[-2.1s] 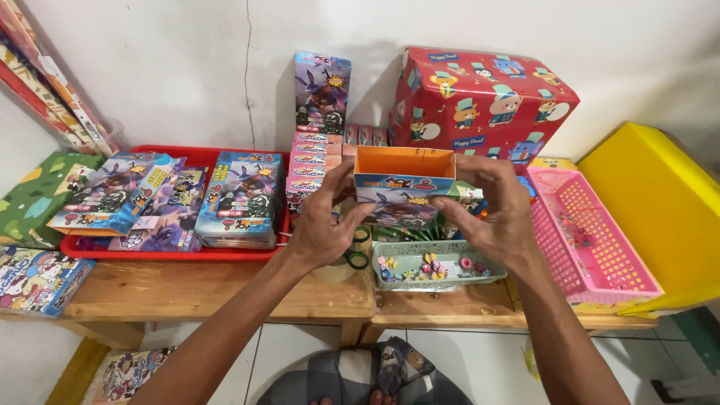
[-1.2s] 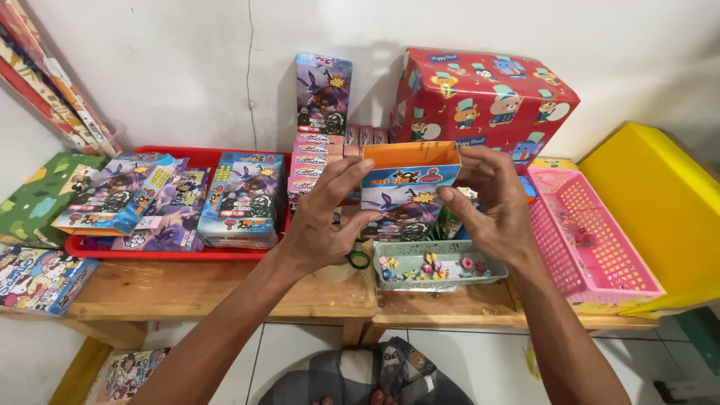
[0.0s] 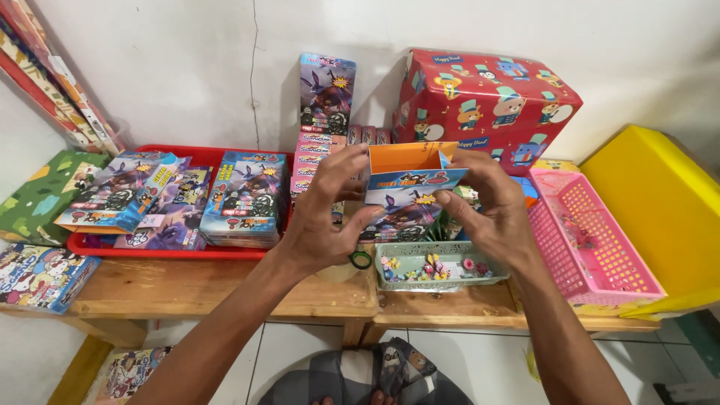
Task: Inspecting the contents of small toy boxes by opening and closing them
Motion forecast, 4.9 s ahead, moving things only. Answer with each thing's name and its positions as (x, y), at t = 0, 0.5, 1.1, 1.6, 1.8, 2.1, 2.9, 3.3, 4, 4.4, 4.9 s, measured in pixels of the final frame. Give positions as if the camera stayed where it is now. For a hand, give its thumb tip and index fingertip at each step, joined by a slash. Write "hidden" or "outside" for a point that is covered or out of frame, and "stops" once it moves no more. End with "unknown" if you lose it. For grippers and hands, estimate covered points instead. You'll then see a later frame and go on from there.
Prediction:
left hand: (381, 209)/(365, 157) (384, 224)/(374, 160) (381, 215)/(379, 171) (377, 210)/(372, 168) (377, 209)/(375, 171) (378, 210)/(373, 168) (373, 207)/(371, 171) (372, 207)/(372, 172) (370, 205)/(370, 173) (369, 210)/(369, 178) (370, 210)/(367, 172)
right hand: (440, 195)/(447, 167) (449, 190)/(447, 175) (447, 192)/(445, 178) (452, 197)/(446, 176) (438, 196)/(437, 169) (444, 192)/(439, 175) (440, 192)/(437, 169) (442, 195)/(436, 176) (447, 195)/(442, 178) (446, 195)/(439, 181) (441, 192)/(433, 177)

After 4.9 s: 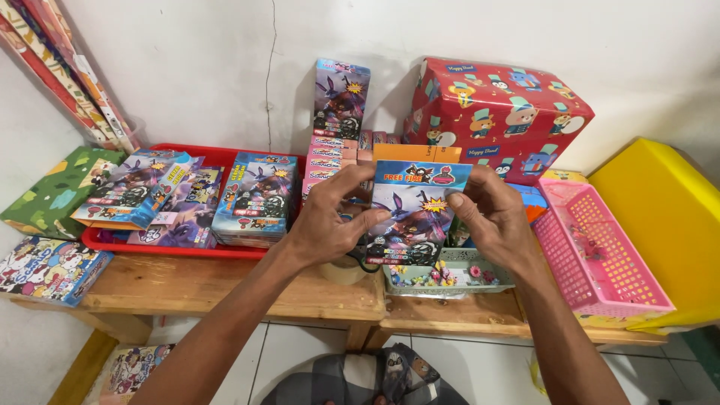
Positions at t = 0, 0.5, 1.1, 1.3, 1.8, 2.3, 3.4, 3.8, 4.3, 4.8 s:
blue and purple Free Fire toy box: (414, 208) (413, 208) (412, 213) (408, 225) (409, 225) (406, 218) (406, 215) (402, 212) (399, 203) (400, 199)
left hand: (386, 213)/(384, 175) (388, 211)/(387, 181) (391, 227)/(398, 167) (385, 238)/(404, 190) (388, 233)/(401, 182) (383, 224)/(384, 194) (383, 219)/(387, 165) (374, 194)/(371, 164) (376, 202)/(372, 164) (378, 208)/(390, 167)
right hand: (454, 197)/(447, 182) (455, 203)/(452, 184) (441, 213)/(435, 177) (435, 219)/(418, 189) (437, 227)/(426, 197) (437, 211)/(439, 200) (439, 206)/(431, 190) (435, 189)/(429, 160) (429, 206)/(428, 173) (430, 207)/(429, 180)

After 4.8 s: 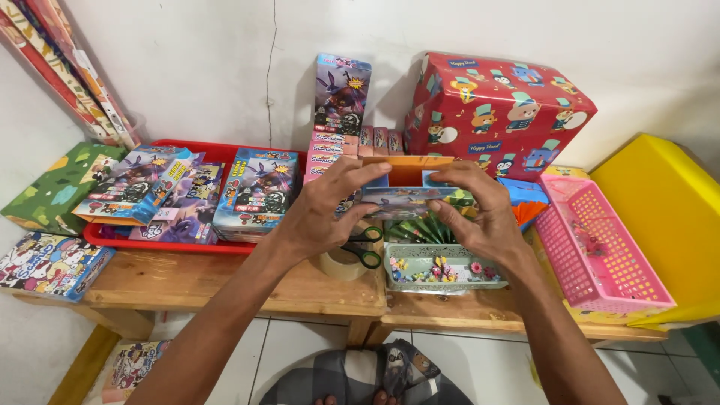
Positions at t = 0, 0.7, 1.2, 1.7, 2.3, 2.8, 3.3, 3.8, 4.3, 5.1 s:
left hand: (380, 203)/(393, 161) (381, 217)/(392, 171) (379, 216)/(382, 168) (378, 214)/(380, 165) (377, 212)/(377, 161) (380, 212)/(379, 163) (380, 210)/(379, 159) (380, 211)/(390, 167) (380, 212)/(392, 184) (382, 217)/(379, 152)
right hand: (432, 202)/(432, 175) (436, 218)/(447, 179) (437, 211)/(457, 170) (433, 210)/(436, 186) (438, 213)/(466, 192) (440, 212)/(465, 189) (438, 209)/(442, 188) (436, 203)/(435, 183) (438, 207)/(452, 179) (437, 206)/(463, 182)

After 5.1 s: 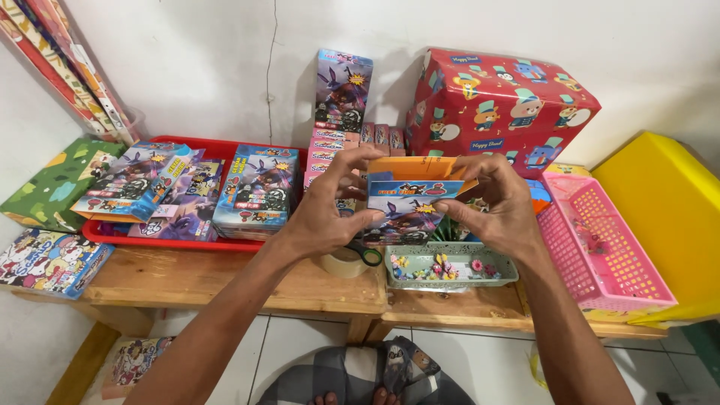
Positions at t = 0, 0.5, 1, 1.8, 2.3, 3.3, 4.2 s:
blue and purple Free Fire toy box: (408, 204) (408, 205) (408, 208) (409, 214) (408, 210) (392, 188) (396, 192)
left hand: (385, 214)/(382, 147) (385, 215)/(391, 165) (389, 212)/(390, 184) (388, 215)/(393, 170) (387, 203)/(386, 171) (379, 209)/(372, 155) (374, 212)/(367, 164)
right hand: (440, 202)/(467, 179) (434, 211)/(455, 149) (442, 207)/(462, 185) (440, 218)/(456, 168) (438, 200)/(475, 132) (409, 191)/(421, 159) (391, 190)/(396, 164)

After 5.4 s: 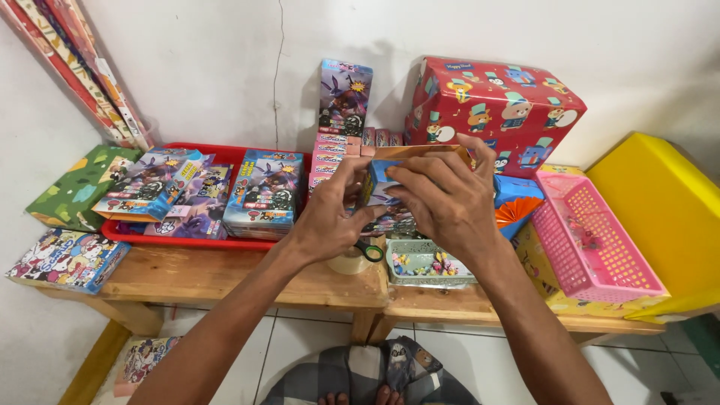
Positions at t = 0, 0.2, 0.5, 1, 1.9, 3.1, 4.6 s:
blue and purple Free Fire toy box: (399, 194) (398, 194) (400, 190) (400, 204) (397, 248) (378, 220) (351, 209)
left hand: (386, 209)/(383, 165) (382, 209)/(379, 166) (372, 205)/(370, 159) (372, 219)/(368, 171) (375, 271)/(368, 216) (360, 233)/(365, 195) (337, 210)/(342, 195)
right hand: (389, 185)/(390, 175) (389, 185)/(391, 180) (404, 182)/(409, 170) (411, 196)/(418, 188) (421, 249)/(423, 242) (391, 214)/(393, 207) (369, 205)/(362, 202)

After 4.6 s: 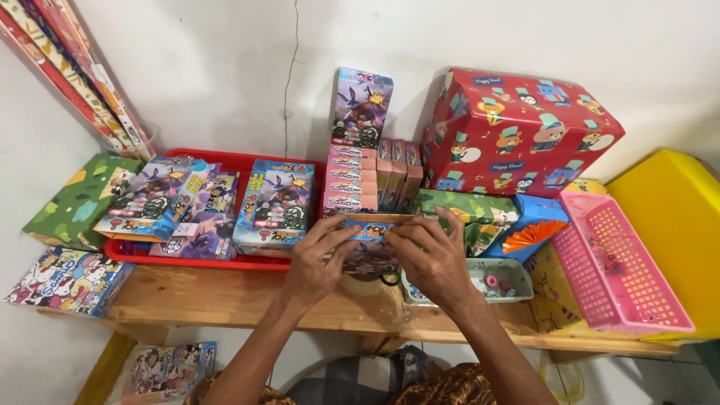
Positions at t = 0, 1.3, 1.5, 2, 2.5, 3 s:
left hand: (355, 242)/(362, 228) (357, 239)/(359, 225) (356, 236)/(358, 225) (355, 232)/(353, 200) (364, 222)/(356, 197) (358, 222)/(365, 217)
right hand: (391, 240)/(384, 238) (395, 237)/(397, 229) (392, 238)/(397, 224) (385, 236)/(381, 223) (388, 233)/(379, 225) (373, 240)/(366, 218)

